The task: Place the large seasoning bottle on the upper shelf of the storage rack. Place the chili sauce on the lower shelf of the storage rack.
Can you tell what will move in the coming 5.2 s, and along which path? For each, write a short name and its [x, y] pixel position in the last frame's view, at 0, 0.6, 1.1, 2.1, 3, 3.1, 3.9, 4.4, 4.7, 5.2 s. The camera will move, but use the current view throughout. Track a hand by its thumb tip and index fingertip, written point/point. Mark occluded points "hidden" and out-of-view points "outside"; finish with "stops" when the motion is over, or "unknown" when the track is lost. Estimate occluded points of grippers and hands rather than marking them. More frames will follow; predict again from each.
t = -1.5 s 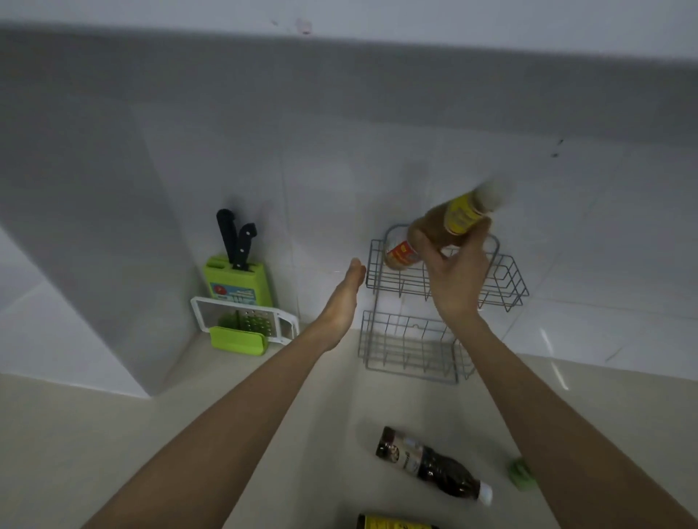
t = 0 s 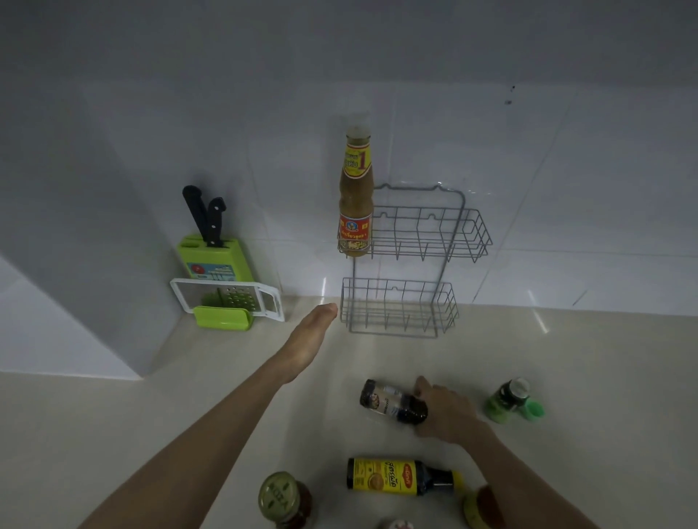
dark plastic bottle with white cap: [406, 406] [412, 281] [403, 201] [391, 205] stops
Maggi bottle with yellow cap: [401, 477] [401, 477] [401, 477] [401, 477] [389, 424] [385, 420] [428, 206] [421, 211] stops
left hand: [337, 302]/[339, 302] [329, 233]/[323, 227] [348, 204]/[343, 201] [343, 295]/[343, 281] [333, 358]/[342, 347] [329, 350]/[338, 338] [384, 244]/[355, 213] [369, 247]/[351, 215] [303, 332]/[312, 312] [310, 522]/[305, 490]
right hand: [416, 432]/[419, 395] [429, 306]/[435, 266] [413, 210]/[406, 172] [383, 363]/[379, 342] [389, 423]/[393, 399] [380, 408]/[381, 393] [440, 188]/[444, 172] [424, 191]/[424, 186] [414, 249]/[424, 225] outside/[276, 475]

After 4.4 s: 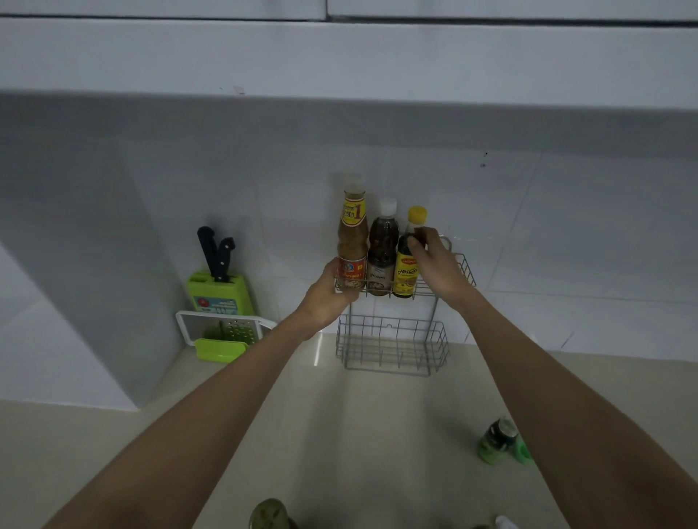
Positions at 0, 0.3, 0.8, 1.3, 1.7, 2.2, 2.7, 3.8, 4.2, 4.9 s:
red chili sauce bottle with gold cap: [272, 516] [272, 516] outside outside outside outside [285, 525] [358, 351] [359, 324] [349, 326]
left hand: [362, 286]/[346, 257] [298, 364]/[308, 345] outside/[292, 527] [309, 517]/[301, 510] outside/[311, 523] outside [329, 471]/[318, 468] [346, 405]/[334, 357] [337, 369]/[325, 340] [335, 373]/[339, 346]
right hand: [410, 238]/[411, 233] [402, 289]/[410, 267] outside/[265, 505] [300, 465]/[265, 456] [324, 450]/[284, 444] [278, 478]/[294, 440] [297, 410]/[312, 410] [349, 358]/[363, 338] [349, 334]/[357, 319] [340, 329]/[352, 313]

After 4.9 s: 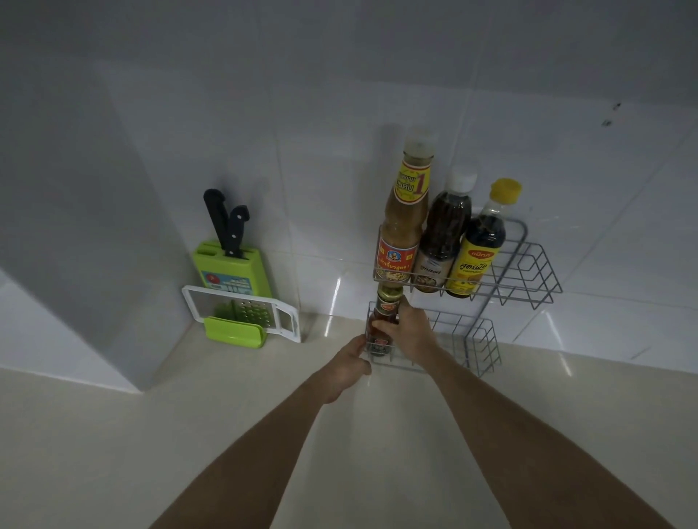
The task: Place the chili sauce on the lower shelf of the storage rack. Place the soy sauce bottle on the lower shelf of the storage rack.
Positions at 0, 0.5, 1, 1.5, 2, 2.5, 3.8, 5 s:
left hand: [365, 376]/[370, 341] [345, 384]/[351, 350] [350, 391]/[352, 353] [368, 365]/[358, 331] [374, 371]/[372, 337] [371, 375]/[362, 339] outside outside
right hand: [373, 325]/[388, 305] [386, 324]/[398, 307] [392, 348]/[406, 320] [377, 295]/[392, 288] [376, 305]/[390, 287] [375, 311]/[390, 296] outside outside

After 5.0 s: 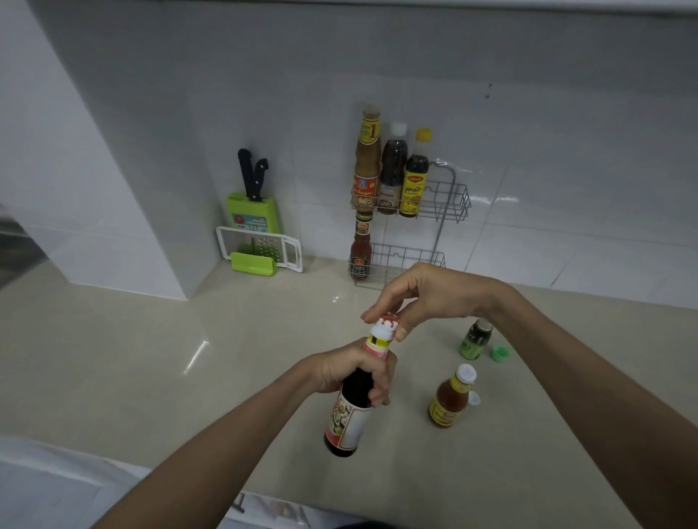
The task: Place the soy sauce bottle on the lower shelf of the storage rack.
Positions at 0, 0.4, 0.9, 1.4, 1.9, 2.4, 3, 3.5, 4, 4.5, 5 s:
dark soy sauce bottle with red and white cap: [359, 389] [359, 373] [351, 361] [355, 355] [353, 353] [349, 356] [372, 293] [392, 258] [386, 248] [381, 253] [381, 252]
left hand: [382, 386]/[377, 386] [386, 372]/[379, 371] [382, 351]/[375, 356] [388, 338]/[381, 346] [386, 332]/[380, 342] [377, 335]/[372, 346] [381, 335]/[370, 313] [374, 299]/[366, 264] [364, 260]/[348, 232] [363, 266]/[361, 239] [356, 267]/[354, 241]
right hand: [395, 337]/[368, 316] [361, 312]/[379, 309] [358, 281]/[391, 306] [366, 275]/[396, 296] [370, 278]/[396, 297] [376, 301]/[376, 290] [368, 231]/[379, 243] [386, 245]/[396, 242] [379, 242]/[386, 240] [374, 240]/[383, 237] [385, 250]/[387, 239]

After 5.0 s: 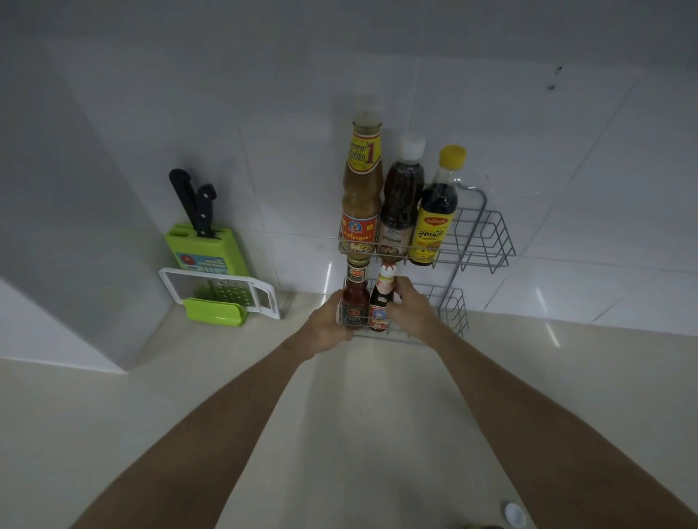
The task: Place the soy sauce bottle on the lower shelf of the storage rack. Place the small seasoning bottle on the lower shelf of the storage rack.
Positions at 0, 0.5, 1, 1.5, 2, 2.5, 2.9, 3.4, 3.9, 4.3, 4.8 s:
orange sauce bottle with yellow label: outside outside outside outside [479, 504] [467, 506] [463, 517] [451, 504] [464, 504] [453, 507] [453, 517]
white bottle cap: [515, 515] [515, 515] [523, 495] [534, 469] [537, 455] [521, 452] [529, 463] [526, 452] [523, 442] [522, 445] [520, 449]
left hand: [349, 334]/[345, 291] [364, 367]/[357, 318] outside/[482, 494] outside [519, 525]/[511, 509] outside/[505, 513] outside/[507, 528] [495, 526]/[480, 504] outside/[492, 503] [495, 524]/[484, 502] outside/[482, 514]
right hand: [388, 303]/[390, 284] [439, 336]/[429, 307] outside/[497, 510] [524, 481]/[528, 461] [538, 453]/[518, 438] [518, 437]/[493, 421] [526, 447]/[515, 431] [501, 406]/[518, 415] [509, 400]/[516, 411] [494, 441]/[519, 431] [505, 455]/[509, 434]

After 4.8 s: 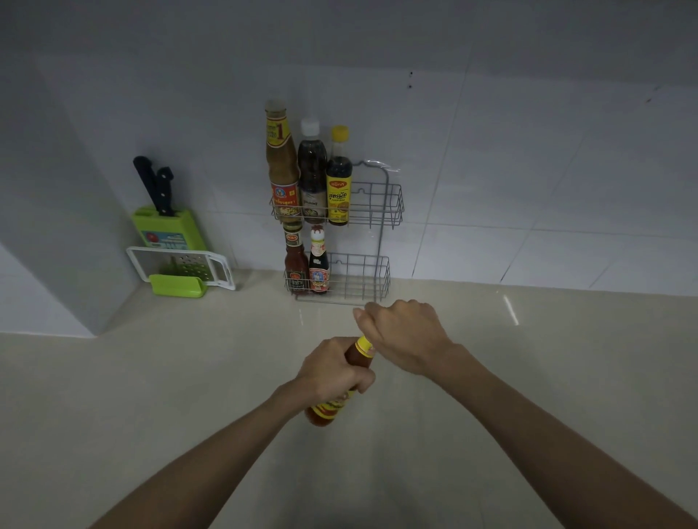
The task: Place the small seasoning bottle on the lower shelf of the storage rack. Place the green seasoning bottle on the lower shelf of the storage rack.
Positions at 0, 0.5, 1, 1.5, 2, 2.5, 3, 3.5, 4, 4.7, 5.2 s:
orange sauce bottle with yellow label: [339, 382] [338, 373] [340, 364] [360, 320] [359, 279] [341, 261] [340, 268] stops
white bottle cap: [373, 317] [369, 317] [370, 310] [372, 262] [374, 245] [347, 244] [341, 241] stops
small dark bottle with green label: [417, 359] [417, 359] [417, 359] [417, 359] [417, 359] [417, 359] [417, 359] [417, 359] [418, 352] [402, 330] [395, 334]
green bottle cap: [445, 366] [445, 366] [445, 366] [445, 366] [445, 366] [445, 366] [445, 366] [445, 366] [446, 366] [428, 324] [420, 325]
left hand: [364, 387]/[358, 375] [361, 380]/[354, 369] [362, 370]/[356, 357] [369, 367]/[367, 337] [350, 321]/[330, 281] [330, 281]/[320, 251] [325, 284]/[319, 249] [324, 298]/[318, 267] [419, 371]/[414, 335] [411, 347]/[407, 328] [405, 355]/[406, 335]
right hand: [376, 336]/[379, 320] [355, 316]/[367, 302] [347, 313]/[365, 309] [358, 268]/[360, 267] [354, 267]/[362, 261] [333, 257]/[342, 251] [329, 258]/[342, 255] [389, 271]/[376, 254] [447, 382]/[447, 354] [434, 331]/[425, 310] [416, 337]/[414, 316]

